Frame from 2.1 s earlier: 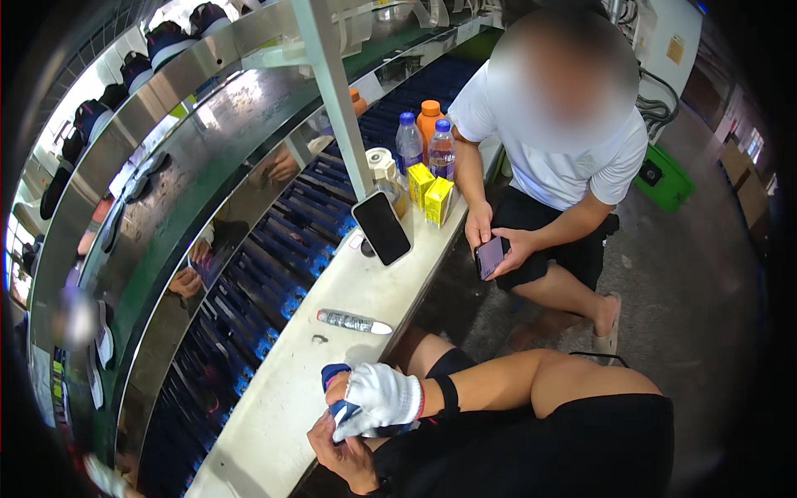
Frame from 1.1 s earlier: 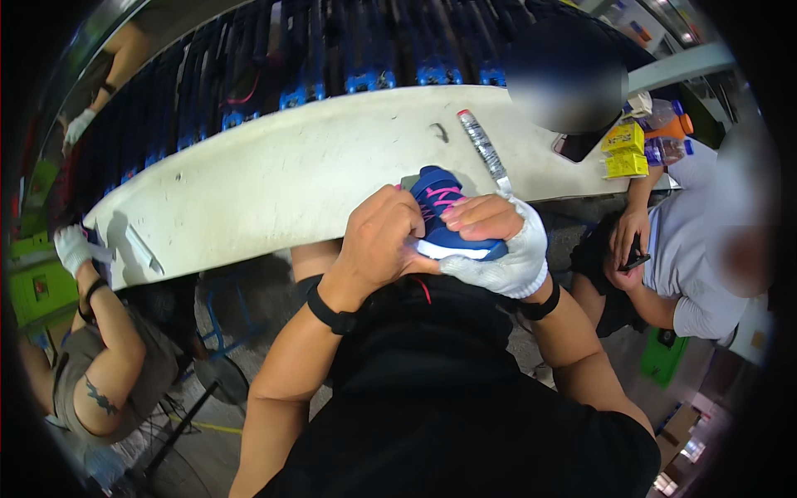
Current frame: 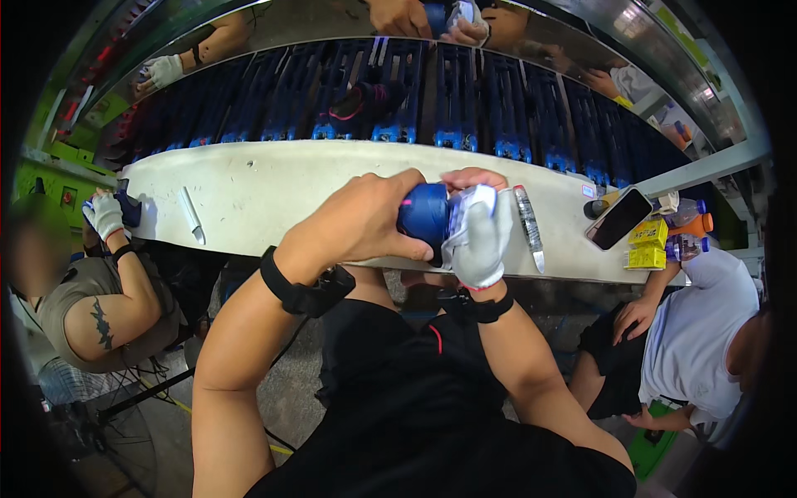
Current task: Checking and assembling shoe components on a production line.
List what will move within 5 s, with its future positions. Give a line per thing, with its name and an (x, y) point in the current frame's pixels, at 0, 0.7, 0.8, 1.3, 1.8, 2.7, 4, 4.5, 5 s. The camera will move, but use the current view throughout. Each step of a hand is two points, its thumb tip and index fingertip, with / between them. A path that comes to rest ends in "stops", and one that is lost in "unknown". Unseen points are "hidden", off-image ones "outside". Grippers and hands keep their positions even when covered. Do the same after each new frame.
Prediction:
navy sneaker with white sole: (438, 219) (487, 225) (498, 228) (422, 272) (385, 253) (371, 261) hidden hidden hidden
navy shoe upper with pink laces: (361, 105) (361, 105) (361, 105) (361, 105) (361, 105) (361, 105) (361, 105) (389, 104) (414, 124)
left hand: (422, 249)/(416, 194) (472, 242)/(472, 189) (479, 247)/(479, 195) (431, 324)/(433, 249) (383, 291)/(401, 239) (358, 288)/(354, 256) (349, 207)/(347, 205) (376, 124)/(356, 91) (372, 134)/(370, 123)
right hand: (467, 205)/(467, 178) (530, 188)/(497, 168) (533, 189)/(503, 155) (427, 292)/(451, 268) (403, 282)/(420, 270) (384, 273)/(404, 247) outside outside/(565, 0) outside

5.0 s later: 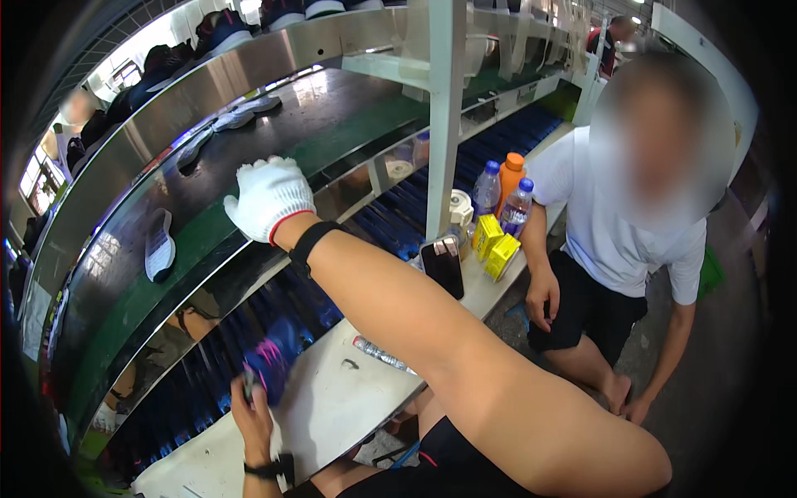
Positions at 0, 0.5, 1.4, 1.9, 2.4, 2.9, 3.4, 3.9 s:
navy shoe upper with pink laces: (271, 359) (313, 400) (313, 400) (313, 400) (313, 400) (313, 400) (313, 400) (296, 372)
white shoe sole: (158, 244) (158, 244) (158, 244) (158, 244) (158, 244) (158, 244) (212, 214) (209, 224)
right hand: (232, 199)/(253, 183) (250, 225)/(255, 208) (257, 226)/(280, 218) (248, 231)/(268, 218) (252, 235)/(271, 217) (265, 225)/(285, 201) (220, 240)/(222, 222) (219, 257)/(222, 228)

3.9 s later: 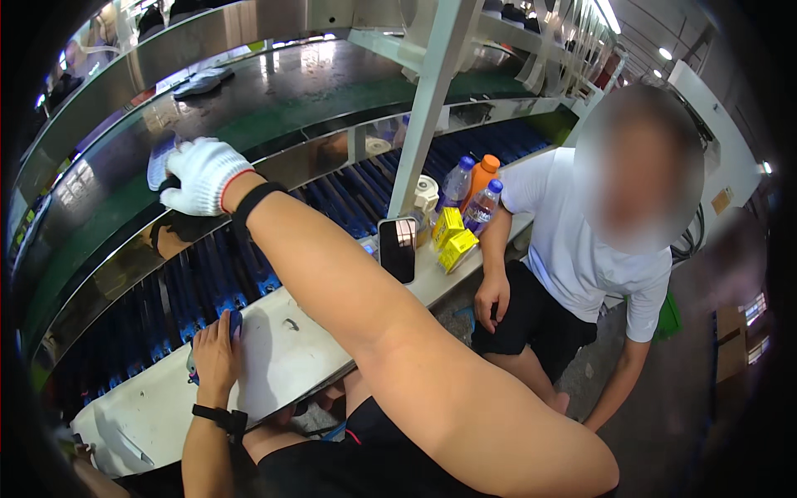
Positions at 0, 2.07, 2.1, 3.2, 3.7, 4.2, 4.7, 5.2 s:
navy shoe upper with pink laces: (224, 334) (282, 381) (281, 382) (271, 400) (292, 382) (293, 382) (264, 399) (249, 370)
white shoe sole: (162, 162) (301, 403) (300, 404) (280, 419) (314, 392) (314, 396) (265, 397) (250, 359)
left hand: (236, 344)/(220, 311) (310, 412)/(292, 418) (310, 413)/(292, 419) (288, 430)/(254, 399) (327, 402)/(306, 392) (332, 403)/(305, 392) (284, 422)/(246, 377) (262, 397)/(230, 359)
right hand: (165, 198)/(175, 169) (317, 407)/(321, 388) (316, 408)/(320, 388) (305, 412)/(320, 398) (332, 417)/(317, 370) (331, 405)/(324, 374) (296, 367)/(285, 339) (271, 323)/(257, 317)

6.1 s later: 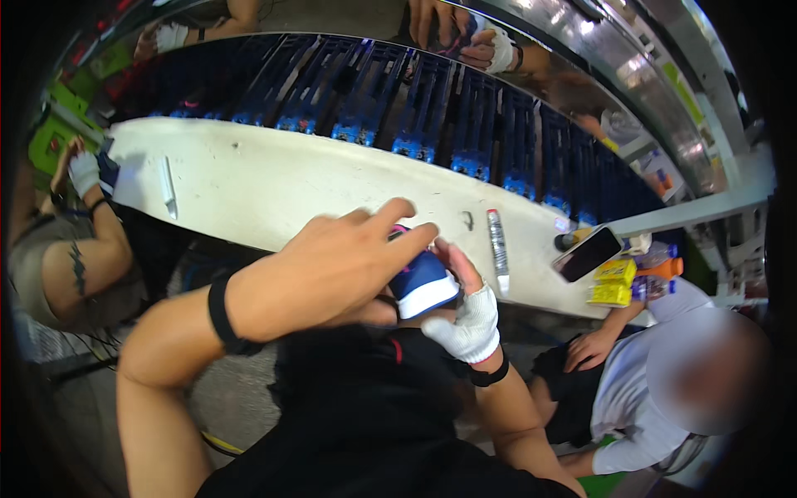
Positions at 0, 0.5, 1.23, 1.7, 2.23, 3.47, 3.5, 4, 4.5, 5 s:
navy shoe upper with pink laces: (418, 270) (353, 261) hidden hidden hidden hidden hidden hidden hidden hidden
white shoe sole: (428, 298) (358, 288) hidden hidden hidden hidden hidden hidden hidden hidden
silver pen with red end: (498, 250) (498, 250) (498, 250) (495, 245) (501, 245) (490, 241) stops
left hand: (383, 314)/(418, 239) (346, 308)/(336, 252) (257, 194)/(247, 158) (254, 230)/(255, 177) (250, 251)/(271, 197) (236, 250)/(258, 198) (235, 250)/(257, 198) (231, 248)/(252, 197) stops
right hand: (416, 319)/(448, 246) (372, 294)/(405, 252) unknown

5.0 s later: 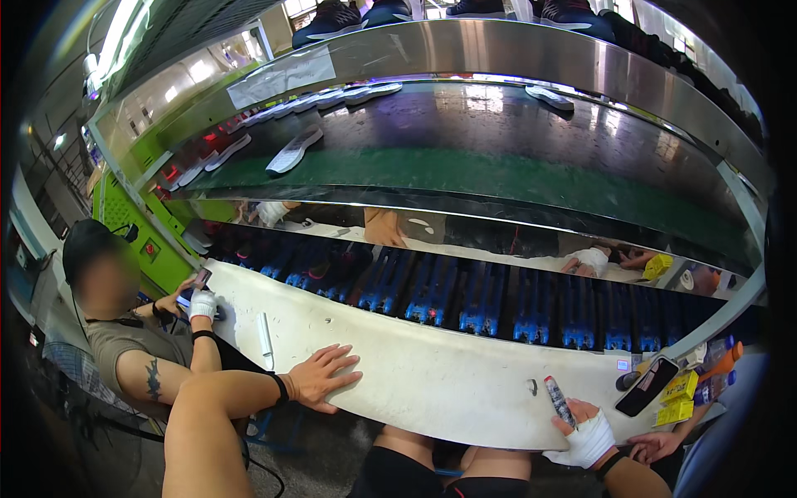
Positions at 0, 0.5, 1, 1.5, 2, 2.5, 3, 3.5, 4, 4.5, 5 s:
left hand: (340, 413)/(360, 371) (337, 415)/(357, 376) (331, 414)/(345, 375) (325, 408)/(346, 370) (327, 407)/(344, 374) (320, 405)/(340, 373) (325, 413)/(337, 372) (324, 412)/(335, 372) (328, 412)/(339, 373) (328, 420)/(339, 378) (341, 409)/(352, 370)
right hand: (547, 455)/(555, 421) (547, 457)/(552, 425) (543, 448)/(548, 413) (541, 448)/(548, 416) (541, 450)/(545, 415) (539, 451)/(543, 416) (540, 451)/(544, 417) (540, 452)/(544, 418) (541, 452)/(546, 418) (541, 454)/(551, 418) (567, 430)/(580, 413)

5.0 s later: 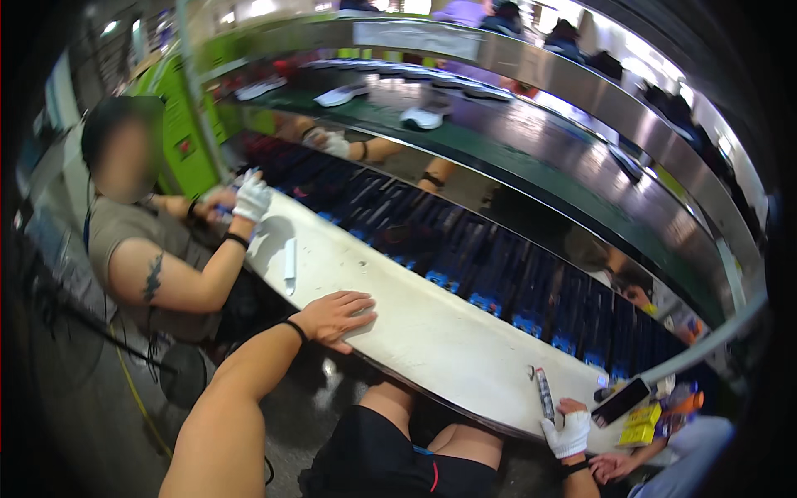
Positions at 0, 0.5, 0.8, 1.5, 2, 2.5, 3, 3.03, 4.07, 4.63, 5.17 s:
navy shoe upper with pink laces: (405, 237) (405, 237) (405, 237) (405, 237) (399, 231) (416, 251) (448, 331) (447, 332) (452, 334) (496, 378) (486, 393)
white shoe sole: (426, 113) (426, 113) (426, 113) (426, 113) (426, 113) (426, 113) (426, 113) (426, 113) (556, 419) (532, 425) (502, 433)
silver pen with red end: (544, 393) (554, 383) (564, 382) (558, 388) (561, 387) (567, 389) stops
left hand: (349, 350)/(374, 314) (349, 350)/(372, 314) (347, 349)/(369, 312) (391, 260)/(394, 238) (395, 244)/(386, 225) (391, 241)/(401, 249) (420, 314)/(418, 310) (420, 316)/(419, 312) (425, 321)/(422, 314) (494, 384)/(512, 362) (463, 414)/(468, 399)
right hand: (544, 423)/(559, 409) (559, 406)/(568, 411) (557, 409)/(563, 423) (544, 408)/(553, 415) (545, 408)/(555, 405) (542, 406)/(570, 395) (538, 349)/(552, 323) (534, 326)/(549, 297) (542, 424)/(562, 422) (511, 421)/(520, 419) (500, 445)/(502, 432)

